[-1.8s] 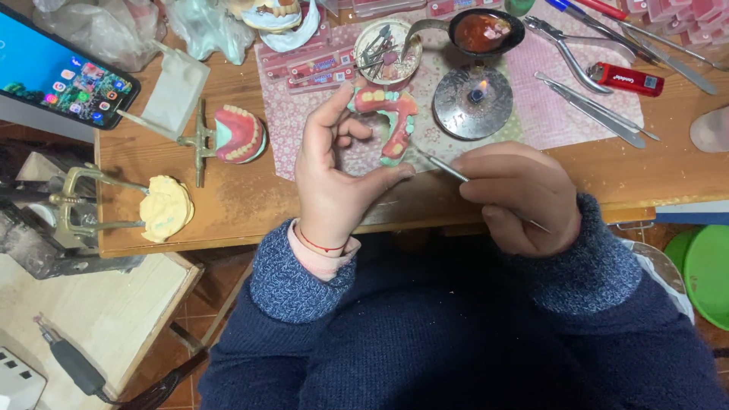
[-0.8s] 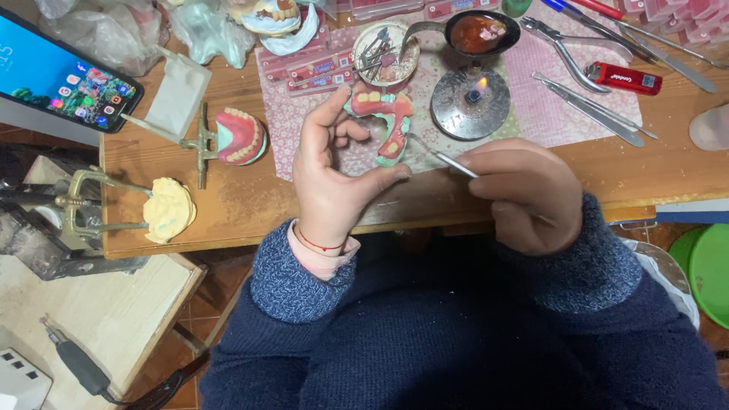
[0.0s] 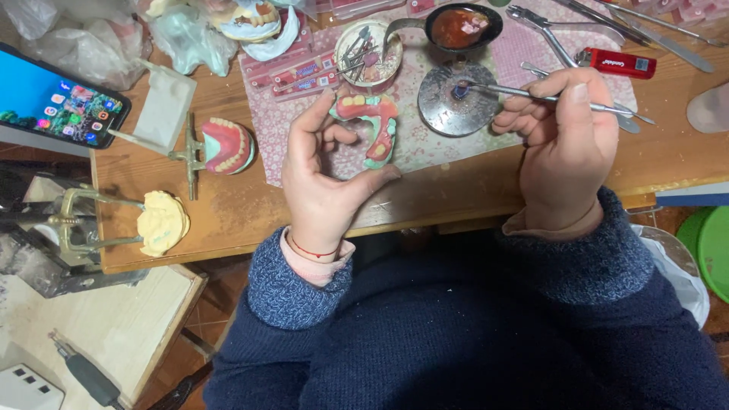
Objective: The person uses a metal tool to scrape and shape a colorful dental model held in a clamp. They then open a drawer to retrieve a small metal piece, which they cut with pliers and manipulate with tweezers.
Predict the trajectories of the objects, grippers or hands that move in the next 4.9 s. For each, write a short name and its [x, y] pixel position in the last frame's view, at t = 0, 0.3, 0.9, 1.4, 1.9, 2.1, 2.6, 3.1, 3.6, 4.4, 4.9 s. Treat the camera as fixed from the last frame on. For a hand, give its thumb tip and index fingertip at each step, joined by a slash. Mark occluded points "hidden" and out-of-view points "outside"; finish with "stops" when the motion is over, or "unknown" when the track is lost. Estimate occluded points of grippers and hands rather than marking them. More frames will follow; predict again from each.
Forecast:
lower dental model with pink wax: [377, 121] [378, 121] [379, 124] [379, 123] [379, 123] [379, 123] [378, 122] [377, 123] [377, 126] [385, 140] [384, 148]
metal wax carving tool: [552, 100] [545, 106] [454, 181] [459, 193] [457, 184] [455, 184] [458, 182] [457, 191] [552, 87] [563, 98] [532, 108]
left hand: [397, 170]/[332, 96] [398, 171]/[332, 94] [399, 173]/[336, 97] [397, 173]/[334, 97] [396, 175]/[334, 98] [397, 174]/[336, 98] [395, 175]/[335, 100] [395, 176]/[333, 97] [398, 174]/[335, 100] [395, 186]/[356, 113] [379, 191]/[355, 115]
right hand: [583, 87]/[543, 96] [579, 91]/[537, 101] [462, 200]/[452, 185] [469, 208]/[459, 196] [466, 201]/[456, 188] [461, 204]/[451, 187] [469, 201]/[457, 187] [467, 205]/[454, 191] [574, 97]/[553, 88] [564, 111]/[560, 110] [500, 140]/[505, 134]

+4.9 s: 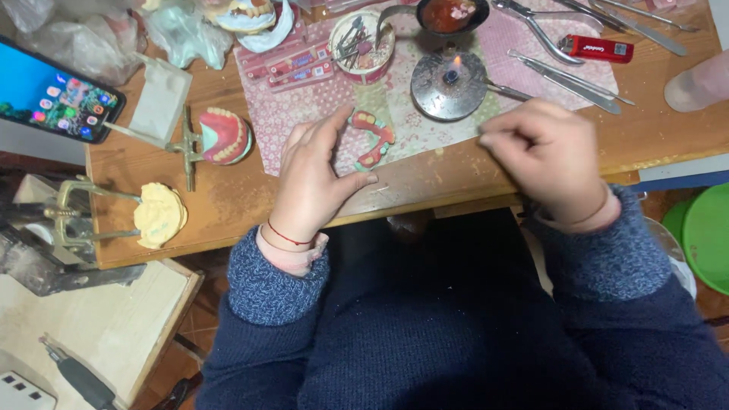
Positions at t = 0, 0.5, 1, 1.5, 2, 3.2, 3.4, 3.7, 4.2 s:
small artificial tooth: hidden [440, 158] [376, 163] stops
right hand: [489, 130]/[493, 124] [441, 156]/[440, 147] [378, 169]/[382, 160] [367, 165]/[373, 160] [371, 163]/[376, 161] [374, 166]/[375, 158] [370, 168]/[372, 160] [370, 168]/[371, 161] [380, 170]/[375, 144]

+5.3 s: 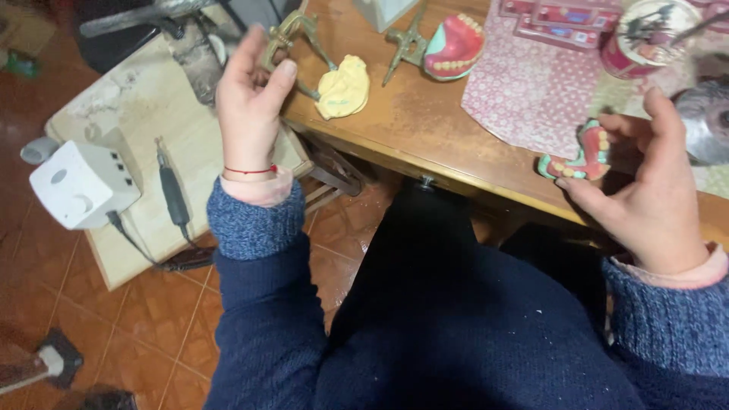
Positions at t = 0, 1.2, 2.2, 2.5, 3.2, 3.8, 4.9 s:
lower dental model with pink wax: [584, 158] [557, 162] [556, 159] [555, 158] [543, 165] [572, 229] [598, 225]
brass articulator base with yellow plaster: [319, 74] [524, 121] [532, 118] [529, 118] [521, 123] [577, 168] [599, 170]
upper denture model on brass hinge arm: [448, 48] [448, 48] [448, 48] [448, 48] [448, 48] [448, 48] [433, 69]
left hand: [290, 69]/[258, 29] [501, 135]/[500, 73] [502, 130]/[509, 66] [500, 130]/[506, 65] [502, 122]/[505, 63] [530, 155]/[566, 82] [435, 69]/[424, 55]
right hand: [559, 178]/[652, 99] [533, 176]/[621, 103] [525, 174]/[595, 116] [522, 164]/[600, 115] [557, 196]/[655, 108] [656, 132]/[605, 144] [696, 116]/[632, 142]

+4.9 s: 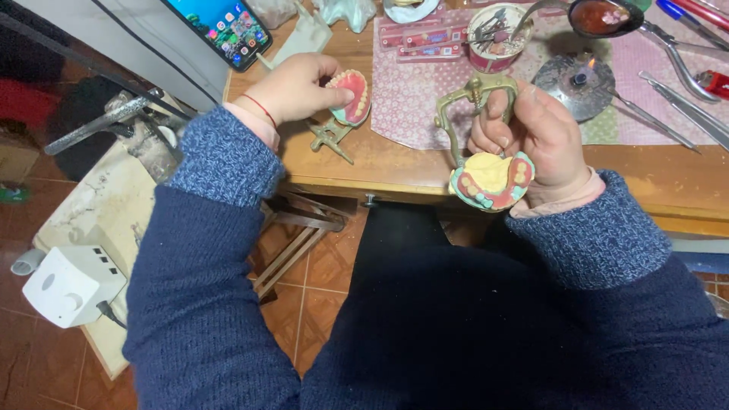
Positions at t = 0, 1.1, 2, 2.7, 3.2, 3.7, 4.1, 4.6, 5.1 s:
lower dental model with pink wax: [496, 189] [483, 202] [478, 209] [476, 212] [455, 152] [468, 131] [467, 124] [459, 132] [477, 127]
brass articulator base with yellow plaster: [481, 145] [471, 172] [467, 175] [467, 185] [443, 132] [476, 143] [472, 140] [463, 147] [473, 145]
upper denture model on brass hinge arm: [346, 100] [454, 69] [447, 85] [467, 115] [420, 42] [472, 91] [476, 80] [471, 91] [486, 88]
left hand: [349, 99]/[339, 90] [444, 61]/[466, 25] [388, 49]/[463, 50] [455, 149]/[495, 88] [399, 30]/[434, 31] [471, 182]/[494, 54] [471, 133]/[481, 39] [467, 134]/[483, 55] [471, 176]/[486, 48]
right hand: [528, 86]/[496, 117] [513, 102]/[471, 96] [538, 99]/[466, 117] [520, 106]/[466, 127] [468, 181]/[454, 112] [497, 140]/[466, 86] [502, 130]/[465, 86] [489, 141]/[452, 94] [501, 133]/[456, 95]

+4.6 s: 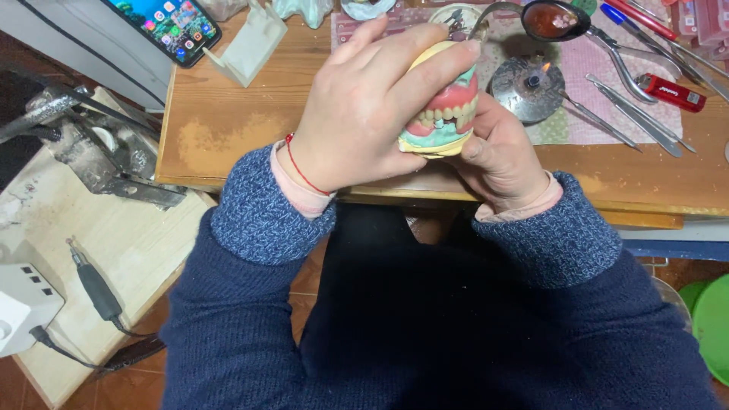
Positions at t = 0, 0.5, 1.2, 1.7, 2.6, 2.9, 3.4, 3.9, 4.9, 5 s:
lower dental model with pink wax: [437, 132] [455, 127] [335, 106] [320, 117] [479, 140] [475, 138] [481, 132] [477, 136] [495, 120] [495, 121]
metal wax carving tool: [600, 123] [600, 123] [600, 123] [600, 123] [606, 127] [656, 110] [627, 109] [631, 110] [657, 73] [655, 72]
brass articulator base with yellow plaster: [442, 148] [452, 146] [329, 132] [331, 135] [449, 158] [446, 157] [449, 151] [444, 155] [453, 151] [454, 152]
upper denture model on brass hinge arm: [449, 89] [463, 86] [302, 59] [298, 82] [464, 109] [461, 106] [465, 101] [462, 106] [467, 95] [467, 96]
left hand: [446, 134]/[464, 52] [451, 178]/[467, 44] [346, 161]/[279, 72] [335, 163]/[257, 85] [453, 172]/[438, 111] [451, 175]/[440, 108] [456, 177]/[434, 101] [439, 181]/[420, 142] [464, 170]/[438, 139] [463, 170]/[438, 139]
right hand: [468, 141]/[428, 92] [480, 132]/[431, 93] [418, 150]/[426, 86] [389, 173]/[429, 107] [628, 152]/[628, 151] [610, 144]/[621, 121] [645, 104]/[623, 104] [654, 106]/[625, 108] [673, 72]/[644, 79] [679, 72]/[645, 78]

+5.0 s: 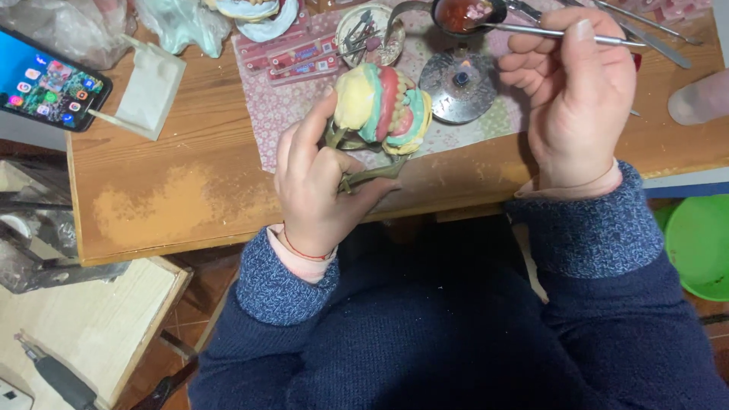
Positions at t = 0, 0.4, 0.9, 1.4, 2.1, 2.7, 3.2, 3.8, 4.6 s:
metal wax carving tool: [562, 34] [543, 70] [515, 124] [505, 147] [548, 74] [552, 87] [551, 87] [544, 94] [492, 162]
right hand: [586, 30]/[554, 42] [580, 62]/[551, 72] [543, 113]/[513, 125] [519, 148]/[495, 142] [564, 61]/[540, 68] [560, 69]/[539, 73] [560, 69]/[539, 77] [557, 78]/[535, 88] [488, 162]/[466, 152]

